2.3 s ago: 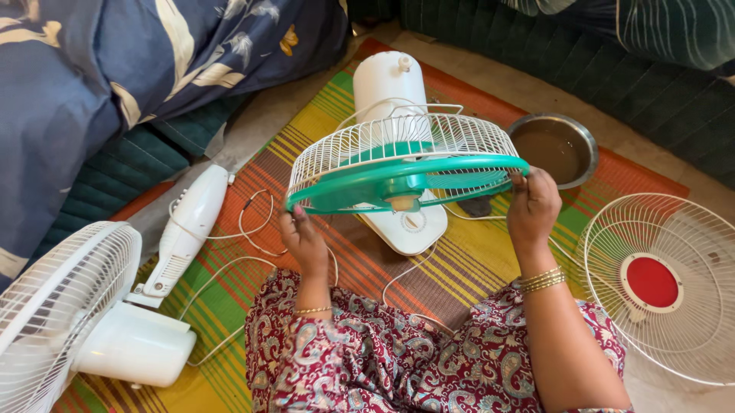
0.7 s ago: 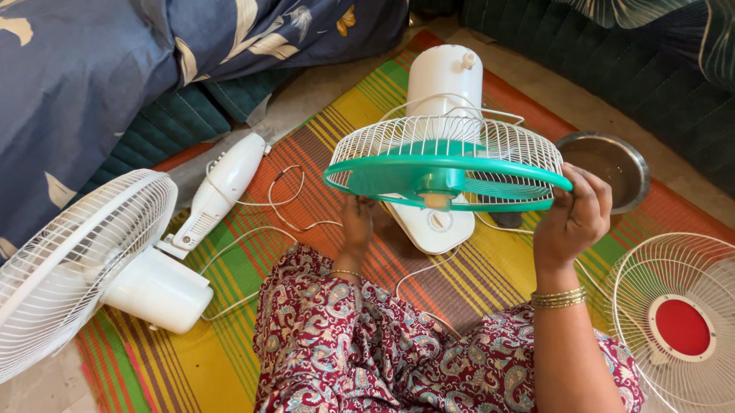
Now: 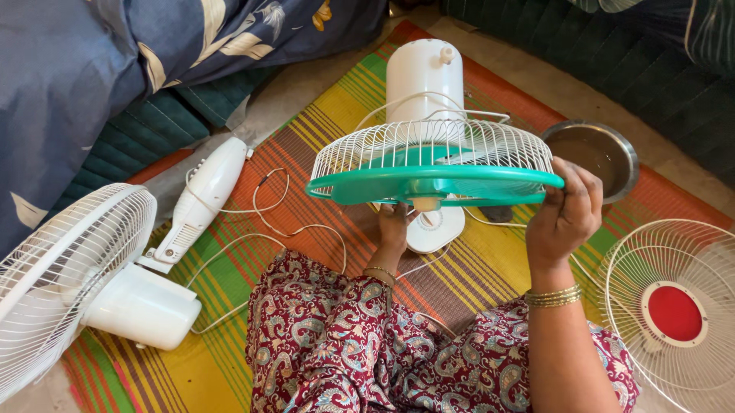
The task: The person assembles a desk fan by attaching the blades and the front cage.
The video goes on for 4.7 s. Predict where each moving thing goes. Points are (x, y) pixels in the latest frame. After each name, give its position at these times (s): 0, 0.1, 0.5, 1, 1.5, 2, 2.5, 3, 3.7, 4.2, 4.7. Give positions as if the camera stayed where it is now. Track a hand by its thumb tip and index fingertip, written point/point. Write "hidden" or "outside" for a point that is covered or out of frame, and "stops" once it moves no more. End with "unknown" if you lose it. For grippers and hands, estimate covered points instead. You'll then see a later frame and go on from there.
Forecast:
green plastic rim ring: (436, 186) (434, 184) (431, 182) (428, 224) (428, 191) (426, 191) (423, 189) (421, 192) (421, 185) (434, 171) (438, 172)
left hand: (407, 199)/(408, 193) (405, 200)/(404, 192) (405, 200)/(404, 192) (400, 200)/(401, 195) (396, 203)/(397, 196) (391, 204)/(391, 196) (376, 195)/(382, 193) (360, 191)/(364, 186) (296, 172)/(293, 157) (350, 140)/(347, 114) (355, 144)/(347, 114)
right hand: (554, 173)/(559, 161) (555, 178)/(576, 158) (484, 197)/(481, 195) (484, 196)/(483, 195) (484, 207)/(482, 198) (480, 207)/(476, 200) (479, 215)/(476, 210) (479, 216)/(478, 211) (503, 213)/(502, 210) (500, 197)/(500, 202) (529, 188)/(537, 171)

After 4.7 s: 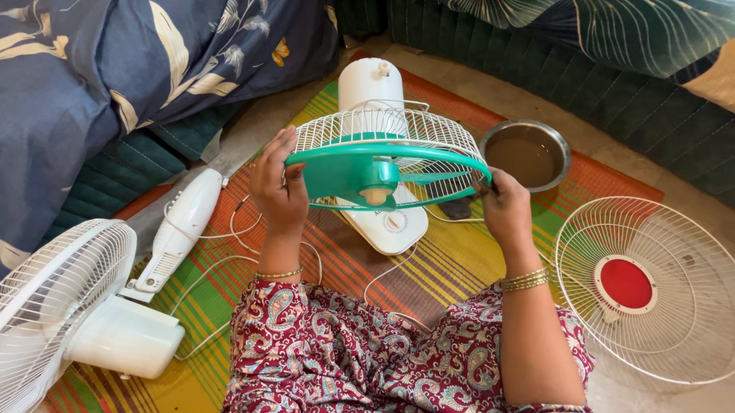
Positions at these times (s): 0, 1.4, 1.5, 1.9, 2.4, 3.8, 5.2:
green plastic rim ring: (387, 178) (375, 154) (373, 153) (367, 155) (350, 144) (382, 180) (396, 191)
left hand: (303, 158)/(296, 134) (324, 152)/(312, 124) (329, 152)/(323, 124) (344, 149)/(322, 140) (367, 147)/(377, 119) (317, 217)/(315, 208) (352, 220)/(349, 219)
right hand: (476, 185)/(480, 169) (473, 149)/(470, 133) (462, 147)/(460, 133) (465, 149)/(457, 136) (435, 152)/(437, 139) (482, 185)/(506, 155) (470, 197)/(475, 202)

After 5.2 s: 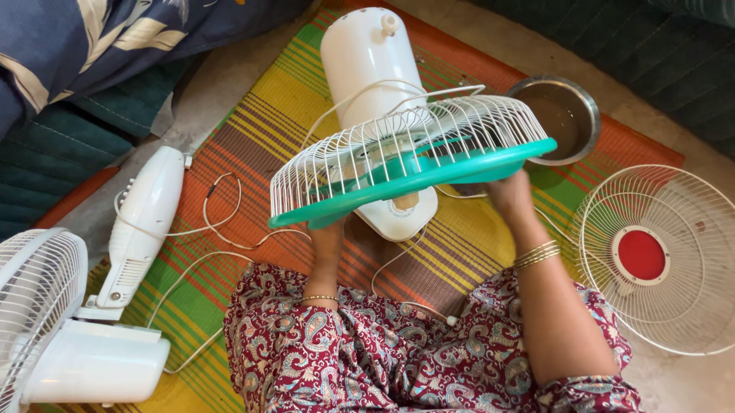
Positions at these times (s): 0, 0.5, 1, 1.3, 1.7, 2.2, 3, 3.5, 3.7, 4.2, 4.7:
green plastic rim ring: (413, 184) (394, 169) stops
white front cage with red cap: (641, 255) (645, 255) outside outside (400, 306) (394, 228) (406, 206) (401, 204) (402, 206) (400, 212) (392, 205)
left hand: (343, 202)/(339, 200) (340, 209)/(334, 200) (328, 214)/(323, 205) (314, 230)/(311, 210) (246, 271)/(264, 212) (257, 233)/(240, 186) (268, 223)/(270, 177) (266, 227)/(270, 183) (273, 228)/(273, 183) (279, 221)/(276, 181) (263, 222)/(263, 182)
right hand: (475, 169)/(481, 174) (576, 201)/(612, 200) outside outside (568, 194)/(538, 208) (554, 159)/(535, 132) (548, 135)/(522, 119) (538, 136)/(526, 126) (537, 136)/(525, 124) (542, 130)/(514, 117) (541, 134)/(516, 118)

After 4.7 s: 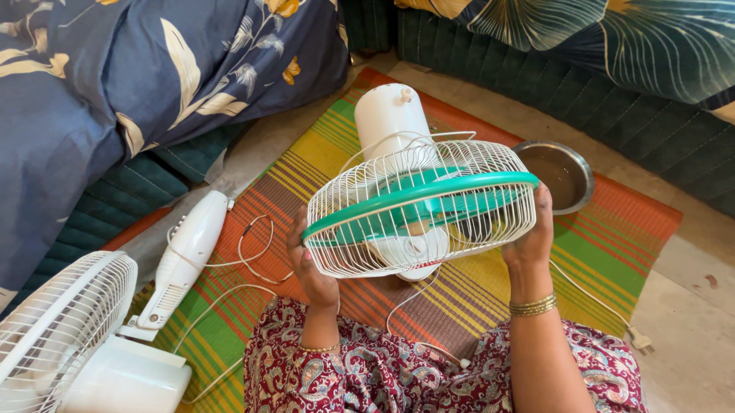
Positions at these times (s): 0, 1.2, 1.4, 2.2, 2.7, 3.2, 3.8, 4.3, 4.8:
green plastic rim ring: (420, 206) (420, 206) (420, 206) (399, 199) (391, 190) (386, 202) (387, 215) stops
white front cage with red cap: (423, 236) (417, 240) (408, 243) (396, 250) (394, 244) (413, 309) (207, 327) (266, 243) (263, 257)
steel pot of murky water: (554, 177) (554, 177) (554, 177) (554, 177) (554, 177) (554, 177) (528, 176) (535, 184) (618, 241)
left hand: (304, 252)/(306, 219) (284, 223)/(294, 202) (280, 214)/(287, 195) (284, 214)/(290, 190) (312, 219)/(328, 211) (338, 265)/(352, 276) (129, 379)/(159, 392) (249, 277)/(242, 290) (341, 253)/(345, 254)
right hand: (546, 188)/(524, 175) (539, 190)/(522, 174) (533, 191)/(514, 173) (465, 175)/(489, 147) (479, 174)/(485, 143) (479, 187)/(477, 148) (550, 182)/(551, 183) (539, 202)/(538, 195) (620, 245)/(626, 231)

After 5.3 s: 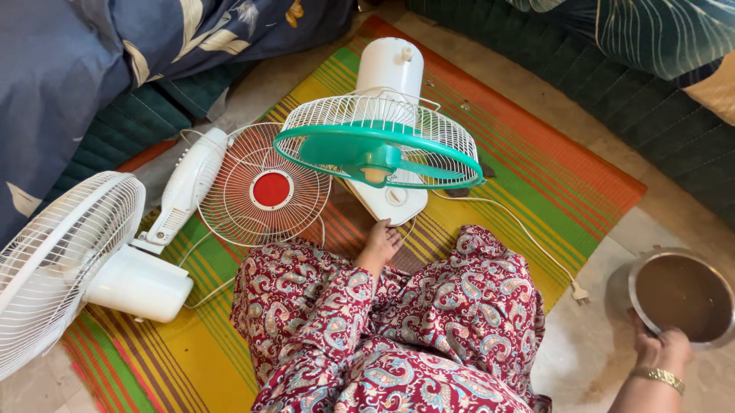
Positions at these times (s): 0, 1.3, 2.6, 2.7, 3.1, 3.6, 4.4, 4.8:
white desk fan with green blades: (381, 138) (383, 94) (419, 170) (415, 173) (415, 180) (426, 188) (434, 168) (434, 168)
green plastic rim ring: (378, 157) (431, 101) (453, 174) (451, 175) (447, 175) (454, 185) (452, 186) (454, 170)
white front cage with red cap: (271, 189) (271, 189) (271, 189) (271, 189) (250, 197) (186, 175) (408, 132) (429, 199)
steel pot of murky water: (682, 297) (663, 276) stops
left hand: (390, 214)/(394, 221) (358, 200)/(344, 200) (235, 212)/(196, 226) (216, 237)/(181, 254) (230, 246)/(219, 247) (152, 254)/(118, 255) (299, 174)/(297, 165) (319, 180)/(322, 173)
right hand: (669, 297)/(672, 282) (466, 70)/(481, 30) (535, 144)/(524, 147) (534, 147)/(525, 152) (538, 155)/(522, 158) (547, 170)/(527, 177) (611, 172)/(570, 161) (564, 125)/(570, 124)

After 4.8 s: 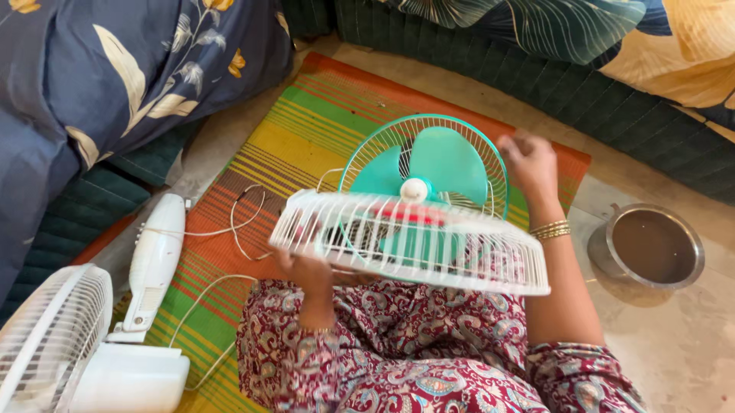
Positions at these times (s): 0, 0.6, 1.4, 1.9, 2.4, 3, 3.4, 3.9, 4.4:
white desk fan with green blades: (409, 193) (412, 200) (412, 214) (403, 220) (401, 219) (397, 225) (397, 225) (397, 225) (406, 226)
green plastic rim ring: (424, 195) (435, 206) (435, 215) (429, 219) (430, 215) (429, 219) (431, 220) (429, 222) (439, 224)
white front cage with red cap: (409, 234) (363, 227) (377, 130) (417, 200) (419, 206) (416, 212) (416, 216) (416, 218) (426, 221)
left hand: (297, 234)/(298, 226) (280, 253)/(284, 246) (303, 196)/(298, 193) (331, 228)/(334, 234) (339, 249)/(338, 219) (342, 253)/(343, 242) (344, 247)/(338, 229) (350, 249)/(342, 232) (352, 250)/(344, 228)
right hand: (513, 138)/(517, 135) (514, 162)/(517, 167) (514, 177)/(513, 167) (560, 179)/(522, 191) (506, 190)/(520, 200) (505, 188)/(515, 198) (509, 195)/(520, 207) (446, 132)/(461, 119) (387, 161)/(405, 143)

